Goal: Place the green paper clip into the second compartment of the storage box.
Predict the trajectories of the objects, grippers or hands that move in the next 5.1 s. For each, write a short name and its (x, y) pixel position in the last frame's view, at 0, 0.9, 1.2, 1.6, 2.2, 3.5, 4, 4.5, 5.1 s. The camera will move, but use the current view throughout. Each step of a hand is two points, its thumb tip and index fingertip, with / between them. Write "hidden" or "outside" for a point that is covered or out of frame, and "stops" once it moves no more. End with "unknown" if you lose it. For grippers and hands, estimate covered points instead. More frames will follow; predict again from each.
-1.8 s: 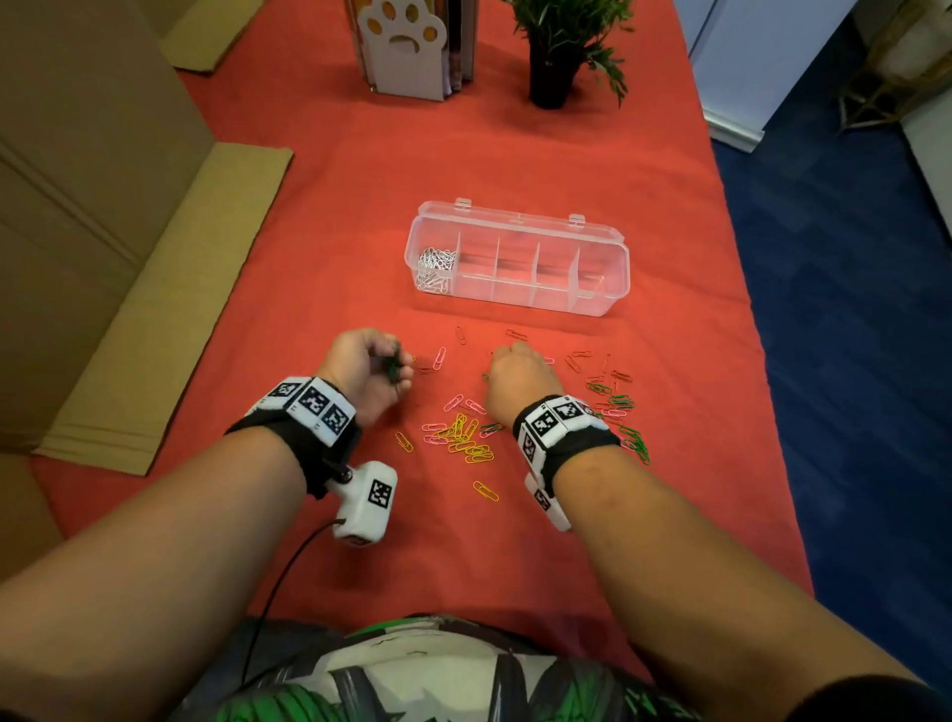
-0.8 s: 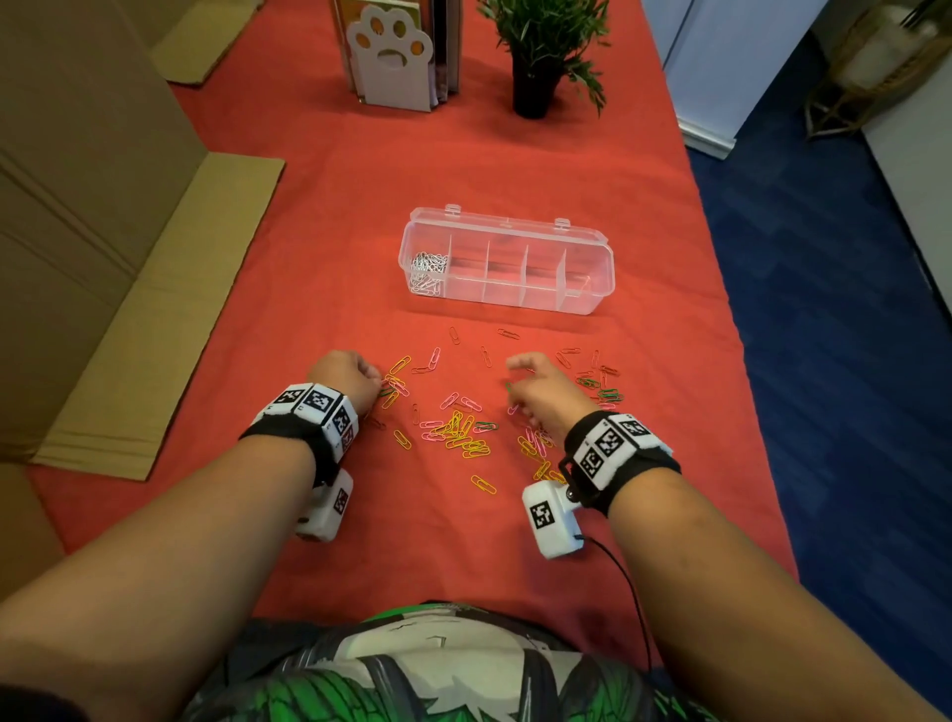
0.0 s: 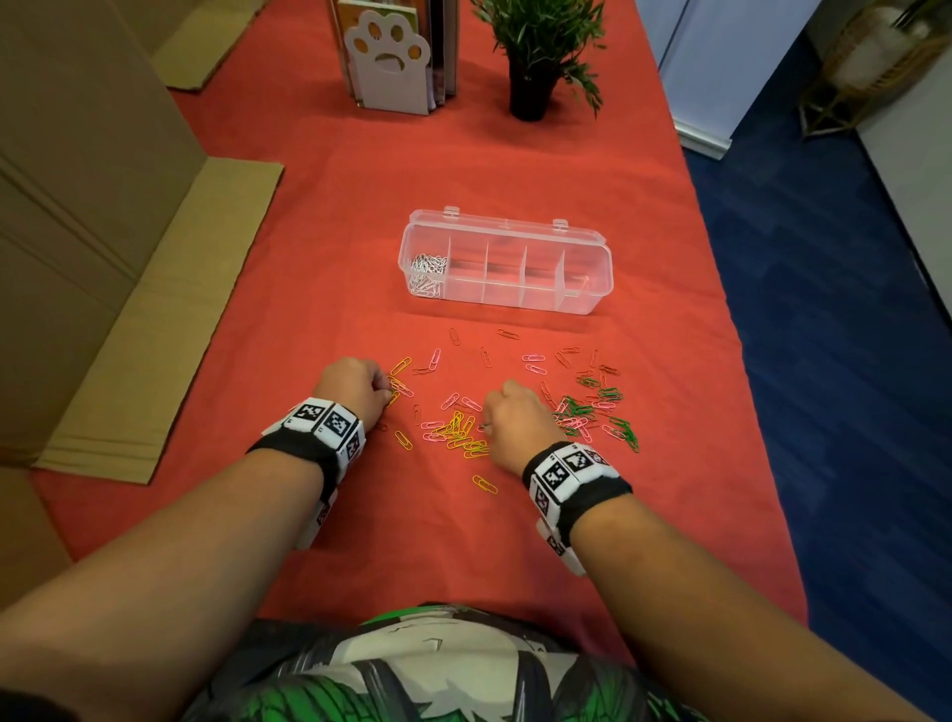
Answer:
bunch of green paper clips: hidden (441, 388) (467, 398) hidden hidden hidden hidden hidden hidden
bunch of green paper clips: hidden (548, 392) (583, 378) (685, 387) hidden (648, 435) (645, 442) stops
left hand: (385, 390)/(384, 389) (450, 373)/(465, 365) (503, 380)/(507, 378) (554, 380)/(558, 400) (509, 426)/(519, 419) (531, 408)/(536, 402) (532, 393)/(540, 405) (578, 396)/(578, 420) (567, 410)/(572, 423)
right hand: (495, 425)/(490, 415) (554, 390)/(533, 380) (586, 378)/(581, 377) (676, 368)/(672, 371) (603, 406)/(598, 410) (628, 413)/(628, 413) (631, 434)/(637, 424) (641, 422)/(631, 413) (624, 414)/(637, 409)

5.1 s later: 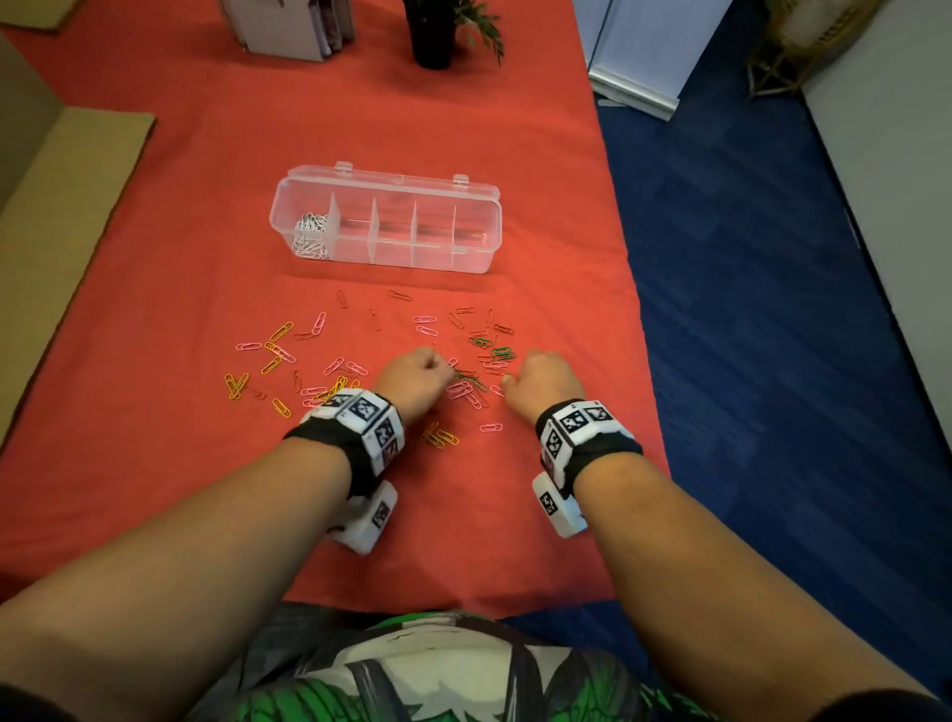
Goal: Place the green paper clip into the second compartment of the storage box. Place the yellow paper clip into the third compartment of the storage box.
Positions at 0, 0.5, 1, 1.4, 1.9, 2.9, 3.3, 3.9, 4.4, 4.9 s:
bunch of green paper clips: hidden hidden hidden (437, 363) (361, 314) (355, 228) stops
bunch of green paper clips: (525, 405) (524, 405) (502, 373) (482, 345) (455, 306) (338, 177) hidden hidden hidden hidden
left hand: (447, 370)/(451, 383) (453, 361)/(461, 367) (480, 381)/(482, 377) (454, 336)/(452, 346) (351, 290)/(368, 275) (241, 279)/(242, 256) (277, 326)/(292, 311) (455, 375)/(469, 361) (424, 380)/(422, 375) (409, 349)/(429, 341)
right hand: (510, 373)/(527, 368) (514, 370)/(507, 365) (525, 400)/(531, 406) (519, 395)/(517, 400) (456, 289)/(443, 288) (341, 189)/(330, 167) (390, 237)/(371, 235) (523, 370)/(507, 362) (485, 375)/(487, 369) (504, 357)/(492, 343)

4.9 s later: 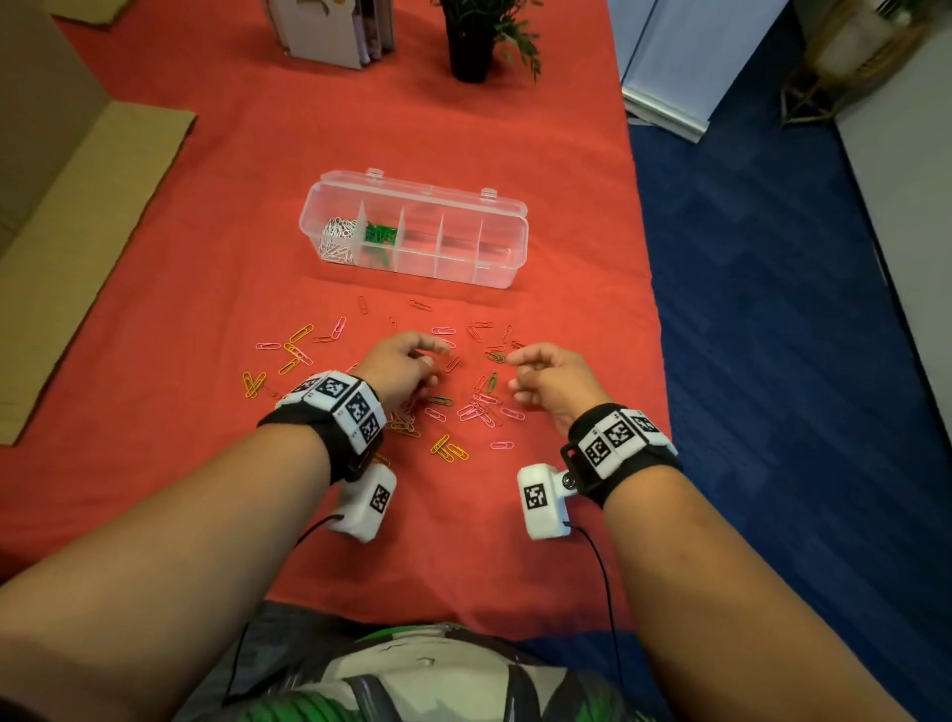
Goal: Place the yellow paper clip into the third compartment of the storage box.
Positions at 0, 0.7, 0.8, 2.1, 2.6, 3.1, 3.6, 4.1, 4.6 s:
small bunch of green paper clips: hidden hidden hidden (526, 368) (510, 351) (494, 334) (477, 316) hidden hidden
left hand: (428, 361)/(448, 354) (446, 396)/(450, 384) (446, 400)/(444, 389) (441, 392)/(436, 380) (432, 389)/(439, 380) (424, 365)/(436, 359) (357, 193)/(372, 192) (315, 299)/(329, 281) (317, 367)/(337, 356)
right hand: (522, 375)/(511, 361) (504, 357)/(508, 350) (505, 360)/(505, 346) (514, 357)/(509, 353) (480, 391)/(499, 361) (479, 393)/(487, 369) (484, 311)/(465, 299) (421, 220)/(390, 204) (409, 241)/(387, 228)

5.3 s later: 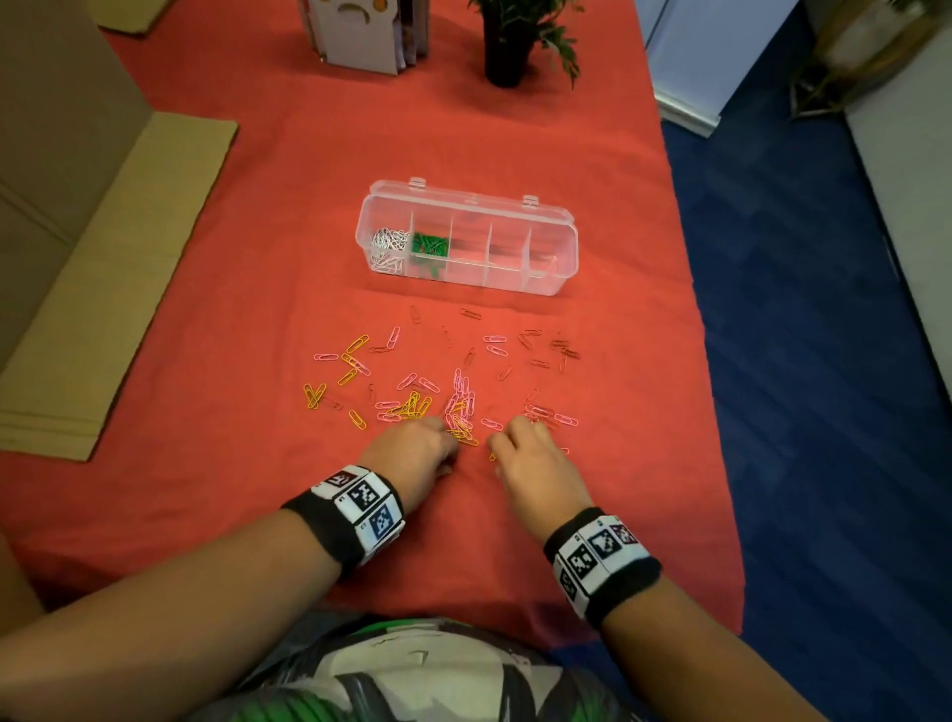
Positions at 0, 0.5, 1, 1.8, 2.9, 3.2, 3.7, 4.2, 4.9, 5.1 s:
bunch of yellow paper clips: hidden (510, 438) hidden hidden (517, 387) hidden hidden hidden hidden hidden
left hand: (451, 462)/(452, 455) (435, 456)/(442, 449) (409, 463)/(415, 456) (402, 381)/(396, 394) (382, 368)/(392, 370) (421, 415)/(416, 409) (402, 411)/(409, 409) (421, 412)/(417, 415) (432, 441)/(420, 430) (435, 446)/(423, 437)
right hand: (509, 475)/(500, 457) (514, 445)/(497, 443) (465, 406)/(450, 410) (491, 395)/(478, 390) (509, 367)/(498, 367) (473, 413)/(469, 421) (503, 413)/(493, 412) (510, 396)/(509, 393) (514, 436)/(507, 420) (515, 420)/(504, 408)

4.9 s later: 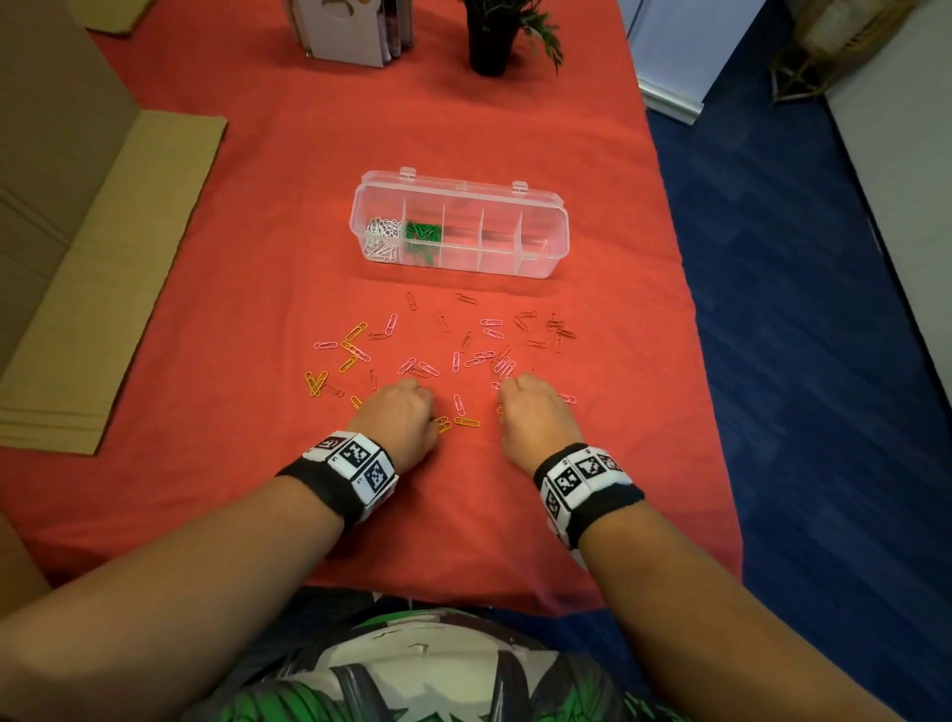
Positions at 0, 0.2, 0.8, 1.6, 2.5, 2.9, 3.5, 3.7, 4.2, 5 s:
bunch of yellow paper clips: hidden hidden (388, 398) hidden (376, 396) hidden hidden hidden (352, 367) hidden
bunch of yellow paper clips: hidden hidden (500, 403) hidden (478, 379) (462, 380) (439, 382) (456, 402) (453, 391) (449, 375)
left hand: (433, 422)/(421, 413) (437, 428)/(425, 420) (379, 383)/(397, 386) (404, 447)/(403, 453) (382, 373)/(383, 377) (375, 391)/(353, 411) (369, 397)/(345, 402) (365, 403)/(358, 413) (340, 349)/(360, 346) (356, 366)/(349, 364)
right hand: (514, 415)/(506, 399) (514, 398)/(503, 388) (490, 378)/(486, 383) (453, 423)/(442, 415) (470, 362)/(457, 360) (417, 405)/(417, 400) (451, 388)/(427, 386) (436, 383)/(437, 384) (427, 437)/(416, 423) (428, 352)/(419, 357)

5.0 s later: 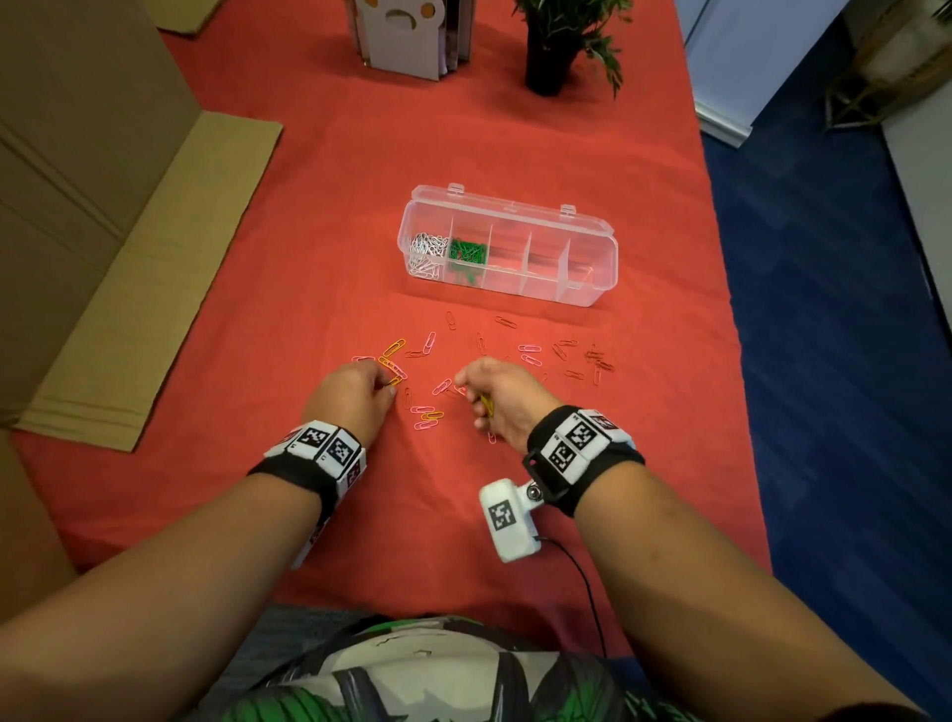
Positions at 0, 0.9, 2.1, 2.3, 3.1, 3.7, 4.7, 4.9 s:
bunch of yellow paper clips: hidden hidden hidden (362, 360) (391, 349) (407, 295) (525, 217) hidden
bunch of yellow paper clips: (486, 403) hidden (481, 396) (500, 396) (499, 419) (523, 358) (581, 322) (592, 332)
left hand: (393, 384)/(385, 382) (371, 369)/(356, 392) (367, 372)/(369, 381) (368, 343)/(367, 344) (389, 367)/(392, 340) (402, 304)/(401, 311) (525, 229)/(520, 233) (526, 208)/(515, 212)
right hand: (467, 378)/(459, 384) (458, 422)/(437, 415) (467, 399)/(459, 403) (487, 380)/(471, 366) (474, 392)/(462, 394) (513, 334)/(498, 332) (561, 293)/(567, 293) (575, 306)/(577, 302)

